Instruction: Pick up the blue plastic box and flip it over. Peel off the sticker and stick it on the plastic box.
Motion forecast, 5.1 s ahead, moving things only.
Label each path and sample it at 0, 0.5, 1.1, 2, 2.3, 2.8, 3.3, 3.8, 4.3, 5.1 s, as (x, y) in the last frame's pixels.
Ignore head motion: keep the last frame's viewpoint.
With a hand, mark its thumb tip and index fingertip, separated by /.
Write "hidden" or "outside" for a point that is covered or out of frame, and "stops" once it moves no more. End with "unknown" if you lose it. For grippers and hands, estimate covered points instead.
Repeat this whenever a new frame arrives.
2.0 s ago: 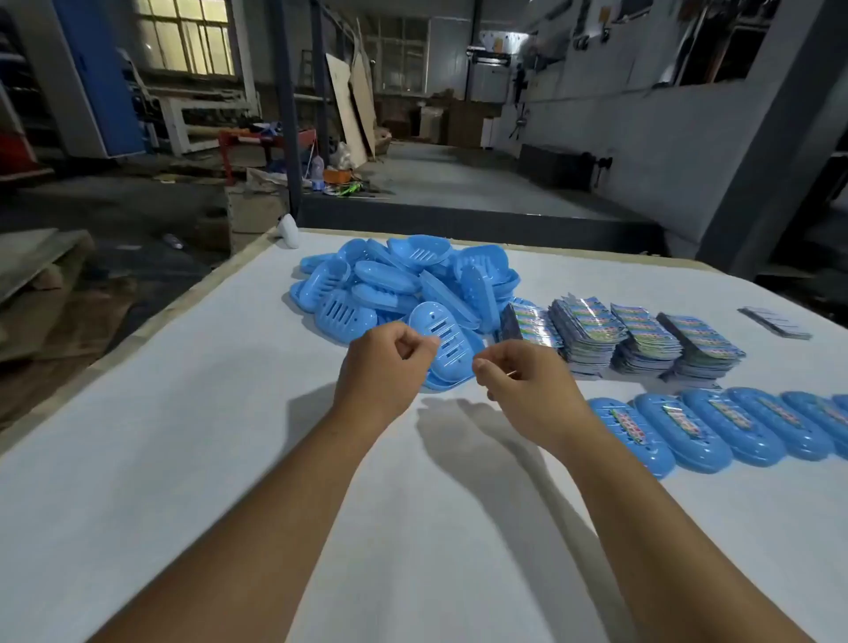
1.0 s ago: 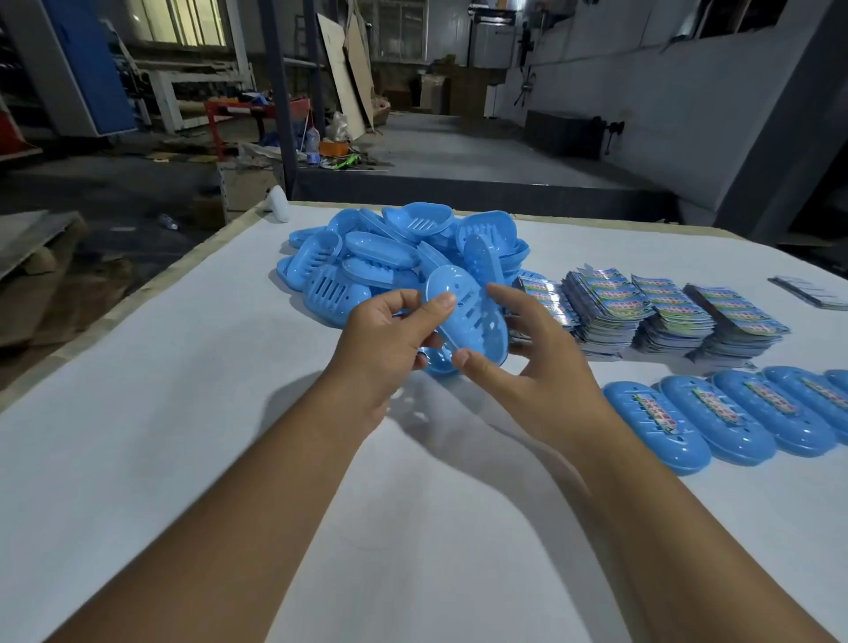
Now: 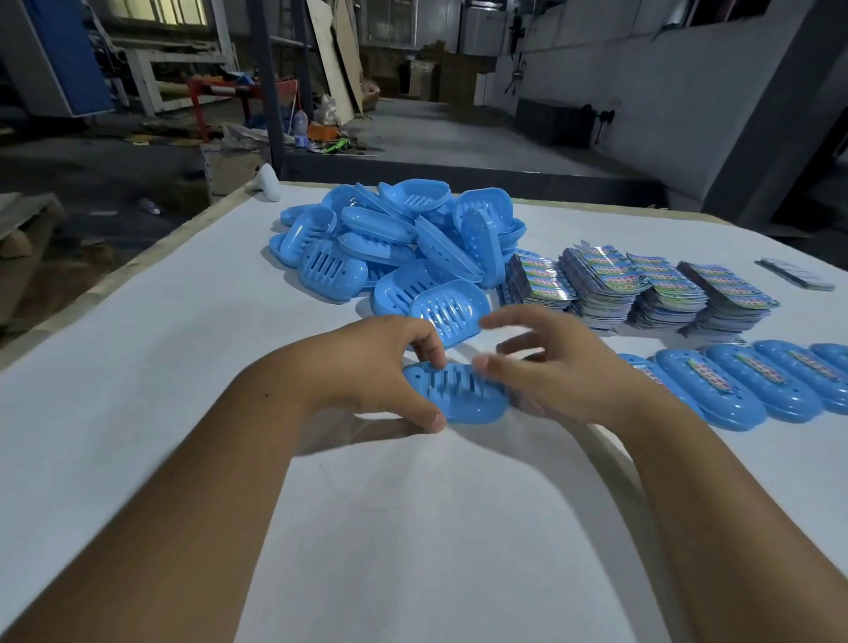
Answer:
sheet of colorful stickers: (543, 276) (540, 272) (480, 276) (467, 320) (463, 323) (460, 324) (462, 324) (380, 328) (322, 378) (310, 354)
small colorful sticker: hidden hidden hidden (459, 280) (462, 283) (458, 291) (462, 286) (480, 281) (468, 297) (459, 306)
small colorful sticker: hidden hidden hidden (464, 307) (462, 310) (461, 312) (461, 314) (386, 314) (326, 365) hidden
small colorful sticker: hidden hidden hidden (471, 333) (464, 337) (465, 337) (466, 337) (378, 336) (321, 384) hidden
left hand: (446, 427)/(444, 367) (447, 426)/(442, 367) (400, 244)/(424, 289) (431, 279)/(443, 299) (436, 282)/(445, 299) (452, 289)/(461, 296) (437, 280)/(442, 297) (356, 270)/(348, 289) (304, 318)/(283, 328) (456, 296)/(460, 302)
right hand: (471, 365)/(475, 326) (565, 297)/(553, 312) (484, 281)/(481, 276) (486, 286)/(501, 285) (476, 290)/(484, 291) (463, 290)/(444, 297) (471, 289)/(465, 297) (492, 286)/(495, 293) (482, 301)/(492, 310) (459, 297)/(460, 310)

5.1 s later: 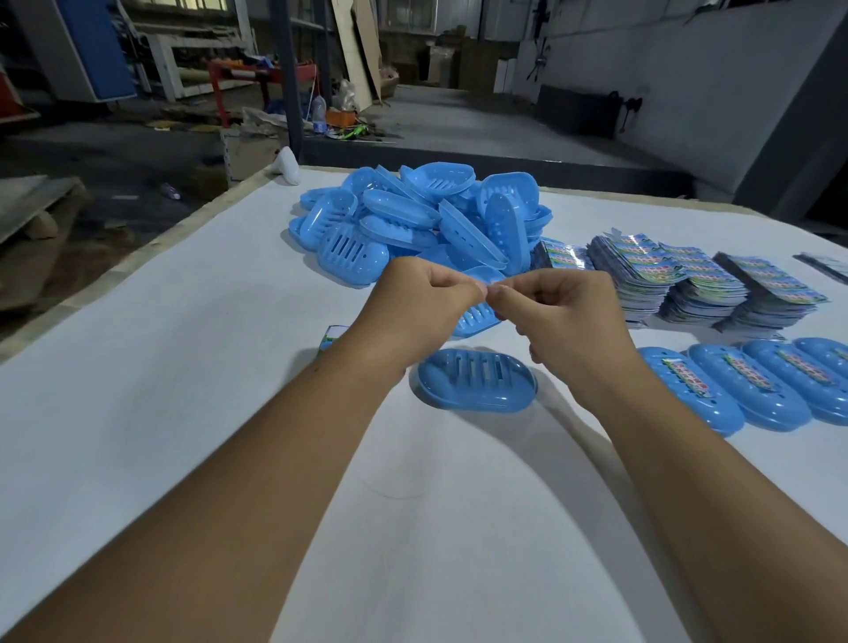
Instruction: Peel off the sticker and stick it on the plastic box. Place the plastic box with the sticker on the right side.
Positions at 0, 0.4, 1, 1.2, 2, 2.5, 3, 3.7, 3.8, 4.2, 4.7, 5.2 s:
blue slotted plastic soap box: (476, 379) (476, 379) (476, 379) (476, 379) (476, 379) (476, 379) (476, 379) (606, 371) (618, 381) (685, 380) (725, 389) (725, 389)
blue slotted plastic soap box: (476, 310) (476, 310) (476, 310) (476, 310) (476, 310) (476, 310) (476, 310) (476, 310) (476, 310) (476, 310) (476, 310) (462, 296)
small colorful sticker: (486, 292) (487, 288) (486, 312) (481, 323) (475, 365) (474, 367) (476, 365) (601, 366) (612, 371) (678, 368) (693, 371) (710, 375)
left hand: (483, 282)/(487, 289) (467, 278)/(462, 291) (482, 295)/(441, 320) (481, 309)/(430, 330) (474, 354)/(438, 351) (473, 352)/(434, 349) (457, 324)/(431, 336) (449, 293)/(423, 301) (452, 294)/(424, 300) (455, 298)/(425, 302) (443, 302)/(417, 314) (411, 316)/(415, 291)
right hand: (486, 283)/(487, 296) (508, 281)/(511, 307) (496, 304)/(511, 328) (477, 313)/(513, 341) (467, 365)/(506, 370) (467, 367)/(512, 374) (482, 333)/(512, 340) (563, 370)/(599, 348) (570, 377)/(609, 354) (633, 372)/(689, 340) (597, 331)/(620, 307) (432, 334)/(451, 327)

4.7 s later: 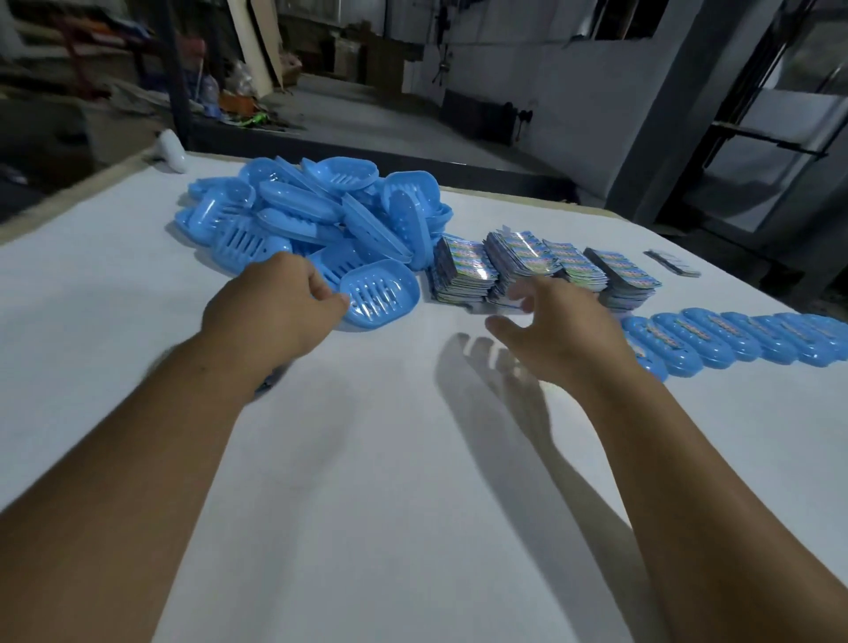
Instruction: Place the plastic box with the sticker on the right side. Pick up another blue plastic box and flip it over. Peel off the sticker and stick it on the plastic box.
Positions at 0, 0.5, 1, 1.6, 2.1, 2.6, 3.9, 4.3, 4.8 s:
blue slotted plastic soap box: (376, 293) (368, 288) (369, 268) (386, 314) (377, 348) (367, 347) stops
sheet of colorful stickers: (269, 381) (269, 381) (269, 381) (269, 381) (269, 381) (269, 381) (243, 357) (277, 339) (357, 296)
small colorful sticker: hidden hidden hidden hidden hidden (249, 347) hidden hidden (356, 281)
small colorful sticker: hidden hidden hidden hidden hidden (243, 366) (245, 365) (276, 352) (359, 309)
left hand: (349, 294)/(322, 307) (316, 310)/(320, 285) (390, 311)/(367, 229) (397, 345)/(396, 286) (380, 371)/(396, 304) (283, 299)/(264, 297) (289, 351)/(253, 319) (317, 323)/(296, 311) (349, 261)/(342, 274)
right hand: (490, 316)/(509, 295) (339, 326)/(359, 320) (409, 265)/(409, 274) (429, 265)/(427, 297) (421, 254)/(419, 291) (423, 257)/(420, 289) (393, 262)/(389, 298) (371, 280)/(375, 306) (381, 286)/(380, 305)

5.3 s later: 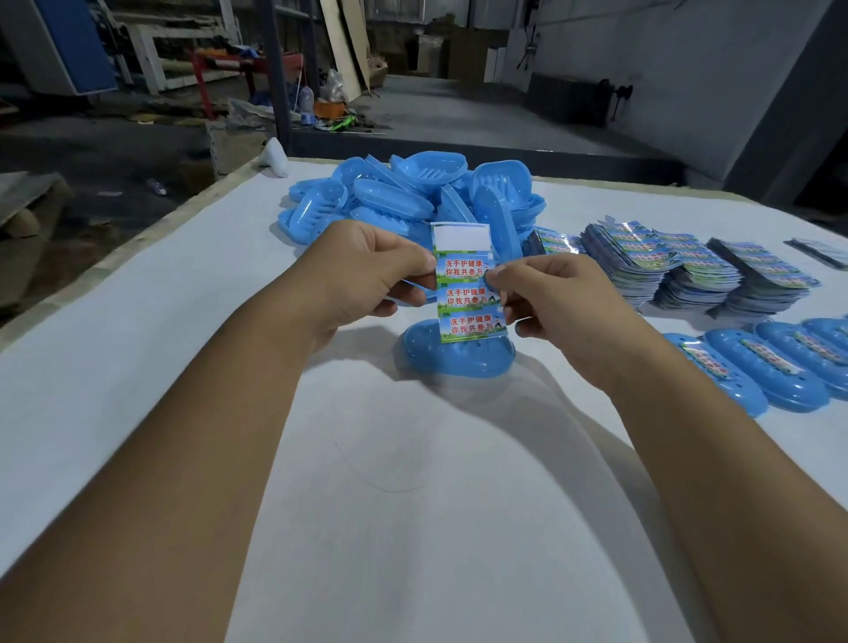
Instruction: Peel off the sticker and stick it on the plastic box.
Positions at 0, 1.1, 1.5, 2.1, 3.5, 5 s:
sheet of colorful stickers: (468, 282) (456, 282) (394, 311) (366, 354) stops
small colorful sticker: (465, 266) (469, 269) (479, 276) (473, 291) (471, 283) (459, 336)
small colorful sticker: (468, 296) (456, 296) (393, 318) (355, 343) hidden hidden
left hand: (430, 258)/(436, 271) (418, 260)/(417, 290) (358, 278)/(347, 289) (380, 283)/(370, 291) (455, 264)/(433, 284) (452, 323)/(416, 324)
right hand: (486, 274)/(487, 300) (483, 270)/(482, 293) (493, 278)/(497, 298) (484, 289)/(496, 307) (488, 281)/(497, 306) (461, 329)/(499, 347)

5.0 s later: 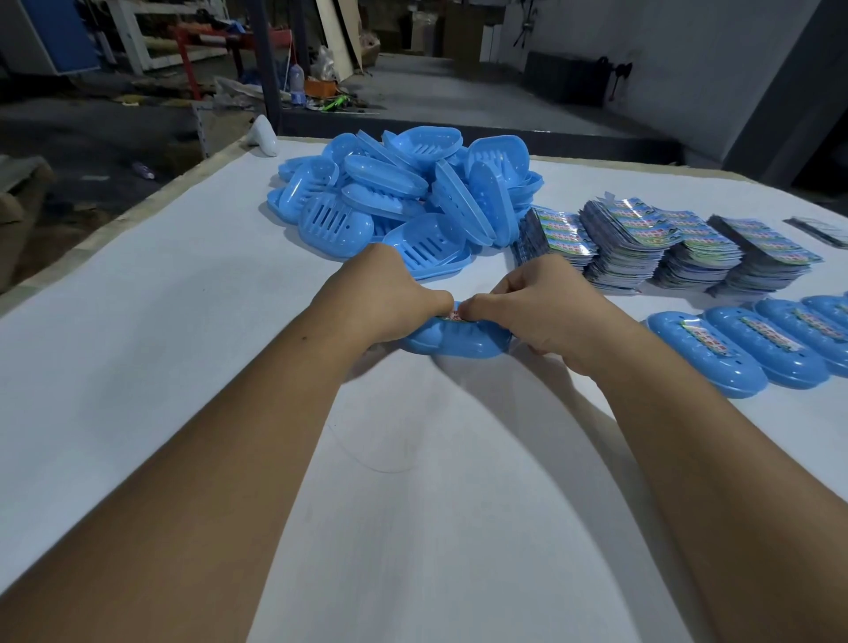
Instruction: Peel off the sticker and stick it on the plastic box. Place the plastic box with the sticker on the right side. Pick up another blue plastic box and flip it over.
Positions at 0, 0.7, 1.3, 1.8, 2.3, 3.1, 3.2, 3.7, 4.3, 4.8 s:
blue slotted plastic soap box: (456, 331) (456, 331) (456, 331) (449, 327) (575, 315) (700, 334) (705, 333) (703, 339) (700, 346) (700, 346)
small colorful sticker: (454, 316) (456, 316) (454, 316) (452, 318) (575, 309) (703, 329) (709, 327) (706, 329) stops
left hand: (447, 302)/(411, 303) (451, 304)/(412, 305) (455, 305)/(403, 299) (402, 248)/(391, 261) (419, 244)/(400, 252) (429, 253)/(405, 265) (429, 252)/(405, 264) (419, 251)/(403, 263) (370, 278)/(407, 257) (407, 252)/(422, 238)
right hand: (456, 308)/(495, 326) (456, 310)/(494, 327) (450, 310)/(497, 324) (430, 337)/(434, 286) (526, 317)/(574, 300) (642, 330)/(713, 308) (646, 328)/(719, 307) (526, 296)/(535, 283) (475, 284)/(472, 278) (472, 284)/(469, 277)

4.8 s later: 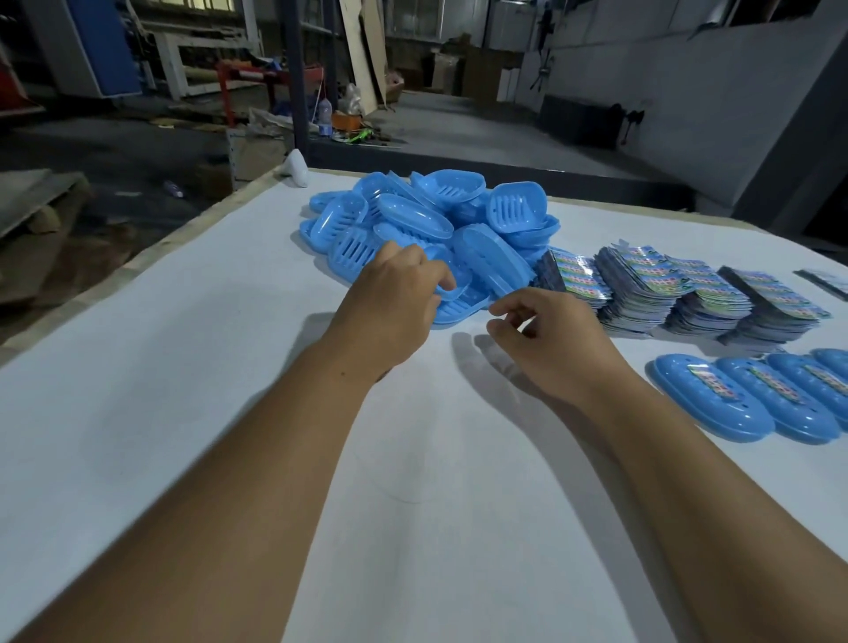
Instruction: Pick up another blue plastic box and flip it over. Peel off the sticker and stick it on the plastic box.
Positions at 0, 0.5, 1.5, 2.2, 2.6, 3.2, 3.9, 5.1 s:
blue slotted plastic soap box: (439, 269) (480, 258) (475, 359) stops
sheet of colorful stickers: hidden hidden (380, 349) (417, 302) (490, 284) (495, 291) (501, 288) (378, 347)
small colorful sticker: hidden hidden hidden (414, 314) (482, 299) (492, 301) (500, 300) (501, 295)
left hand: (433, 289)/(446, 276) (446, 220)/(448, 213) (407, 340)/(366, 307) (425, 285)/(414, 261) (460, 277)/(457, 261) (469, 293)/(462, 265) (479, 290)/(461, 267) (346, 312)/(335, 307)
right hand: (492, 322)/(490, 315) (478, 315)/(519, 231) (470, 369)/(478, 312) (479, 312)/(485, 310) (497, 296)/(506, 327) (503, 293)/(519, 285) (494, 296)/(495, 313) (514, 290)/(522, 310)

